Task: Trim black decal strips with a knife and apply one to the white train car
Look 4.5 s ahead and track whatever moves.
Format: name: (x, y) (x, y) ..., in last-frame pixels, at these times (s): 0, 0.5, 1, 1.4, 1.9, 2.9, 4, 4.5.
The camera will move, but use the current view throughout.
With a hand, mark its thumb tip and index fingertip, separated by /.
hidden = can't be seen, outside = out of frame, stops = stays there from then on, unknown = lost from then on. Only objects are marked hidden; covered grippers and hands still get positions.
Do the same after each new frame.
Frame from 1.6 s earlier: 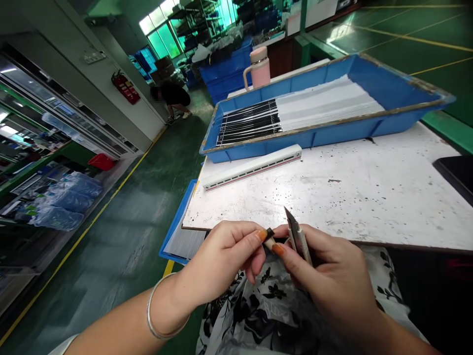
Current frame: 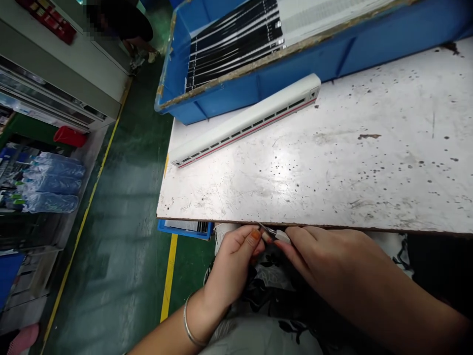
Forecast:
utility knife: (284, 237) (284, 237) (283, 238) (285, 237) (284, 237) (288, 234) (321, 189) (339, 135)
black decal strip: (262, 231) (261, 232) (262, 231) (262, 231) (261, 231) (251, 237) hidden hidden
left hand: (265, 228)/(257, 254) (265, 227)/(264, 251) (263, 227)/(266, 249) (263, 227)/(265, 250) (264, 227)/(269, 247) (255, 229)/(264, 250) unknown
right hand: (281, 243)/(299, 260) (299, 249)/(295, 262) (311, 261)/(303, 268) (312, 257)/(299, 265) (316, 257)/(302, 264) (287, 241)/(308, 258) (310, 200)/(301, 169) (339, 138)/(337, 132)

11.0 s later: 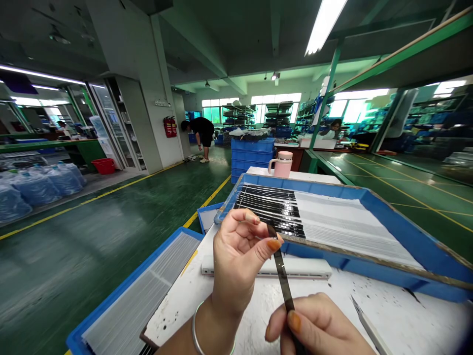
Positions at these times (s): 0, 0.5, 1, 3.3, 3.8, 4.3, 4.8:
utility knife: (375, 337) (375, 337) outside outside outside outside outside
black decal strip: (284, 284) (287, 298) outside outside stops
left hand: (279, 237)/(259, 225) (282, 233)/(292, 239) outside outside outside outside outside

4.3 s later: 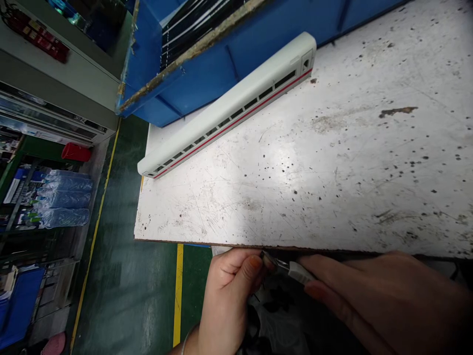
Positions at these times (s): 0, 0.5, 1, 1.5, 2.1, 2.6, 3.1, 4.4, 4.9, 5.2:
right hand: (307, 281)/(324, 302) (308, 282)/(323, 309) (309, 282)/(321, 306) (309, 284)/(318, 303) (309, 292)/(318, 312) (310, 289)/(319, 311) (308, 292)/(322, 315) unknown

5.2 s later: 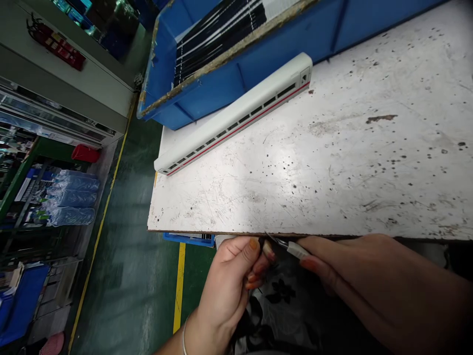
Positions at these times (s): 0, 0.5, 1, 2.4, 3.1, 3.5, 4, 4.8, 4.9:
utility knife: hidden (305, 256) (302, 324) (273, 244) (257, 244) (259, 245) (257, 245) (262, 238) (261, 239)
black decal strip: (261, 244) (252, 263) (240, 291) (241, 243) (241, 242) (241, 240) (241, 241) (221, 306) (221, 304)
left hand: (261, 237)/(271, 263) (249, 249)/(263, 280) (238, 275)/(253, 311) (243, 239)/(255, 251) (245, 239)/(251, 259) (245, 236)/(250, 260) (244, 236)/(248, 261) (237, 241)/(245, 257) (237, 239)/(247, 255)

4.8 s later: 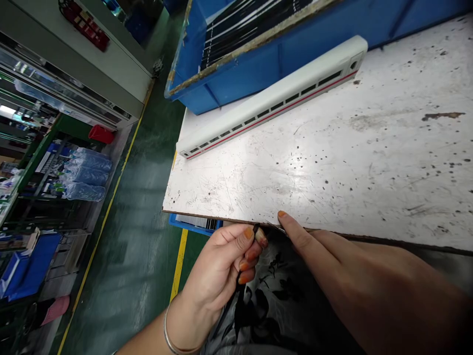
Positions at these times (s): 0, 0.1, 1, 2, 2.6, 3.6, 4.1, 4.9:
utility knife: (282, 231) (282, 231) (275, 233) (275, 229) (293, 252) hidden (392, 190) (378, 183)
black decal strip: (238, 290) (238, 288) (239, 282) (233, 288) (209, 346) hidden hidden hidden
left hand: (257, 230)/(264, 247) (258, 228)/(265, 245) (261, 226)/(263, 254) (258, 227)/(264, 250) (246, 241)/(265, 270) unknown
right hand: (321, 273)/(281, 216) (319, 273)/(280, 217) (300, 257)/(276, 216) (309, 271)/(276, 218) (306, 264)/(275, 234) unknown

